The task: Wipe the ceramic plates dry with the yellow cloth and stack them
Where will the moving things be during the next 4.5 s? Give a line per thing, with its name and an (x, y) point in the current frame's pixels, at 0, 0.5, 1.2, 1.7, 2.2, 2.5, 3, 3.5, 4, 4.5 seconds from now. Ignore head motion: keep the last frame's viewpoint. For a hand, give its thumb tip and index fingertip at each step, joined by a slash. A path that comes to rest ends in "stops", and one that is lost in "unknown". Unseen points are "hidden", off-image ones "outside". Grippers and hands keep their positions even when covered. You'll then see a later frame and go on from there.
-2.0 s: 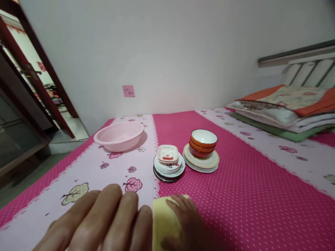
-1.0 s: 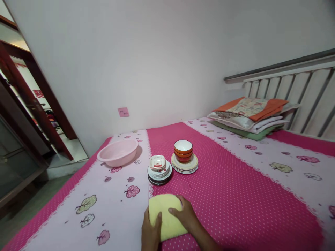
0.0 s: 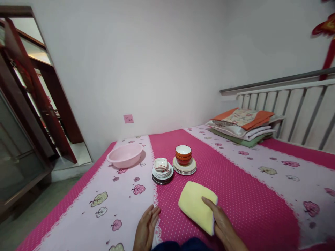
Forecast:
folded yellow cloth: (198, 205) (209, 164) (201, 172) (202, 181) (200, 177) (198, 173) (197, 167) stops
right hand: (201, 197)/(199, 196) (213, 173)/(218, 170) (208, 181)/(208, 177) (217, 189)/(220, 188) (212, 194)/(212, 195) (207, 182)/(207, 183) (202, 180)/(200, 173) (194, 186)/(194, 179) (196, 187)/(194, 180) (204, 193)/(203, 185)

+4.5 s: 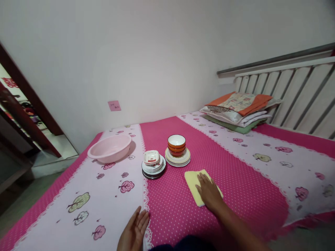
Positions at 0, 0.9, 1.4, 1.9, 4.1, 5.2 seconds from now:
stack of white and black plates with small square dishes: (154, 165) (154, 165) (154, 165) (154, 165) (120, 180) (118, 178)
left hand: (139, 215)/(140, 209) (136, 202)/(116, 178) (146, 210)/(141, 188) (147, 212)/(142, 190) (107, 173)/(112, 174) (108, 207)/(108, 203)
right hand: (197, 187)/(197, 177) (191, 169)/(197, 151) (191, 190)/(183, 173) (186, 188)/(182, 176) unknown

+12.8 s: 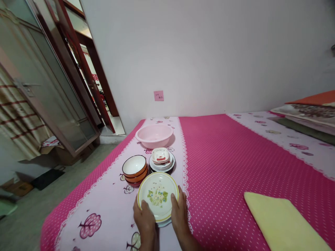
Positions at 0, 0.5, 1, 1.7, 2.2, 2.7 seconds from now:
right hand: (173, 194)/(177, 186) (175, 181)/(176, 179) (172, 163)/(169, 167) (177, 157)/(175, 161) (171, 166)/(169, 169) (180, 165)/(179, 165)

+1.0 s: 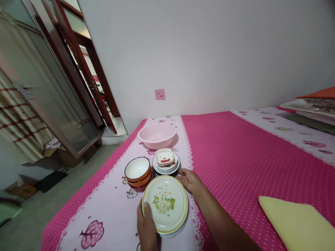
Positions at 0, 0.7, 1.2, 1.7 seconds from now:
right hand: (177, 165)/(174, 169) (182, 158)/(180, 162) (176, 168)/(174, 171) (186, 166)/(184, 167)

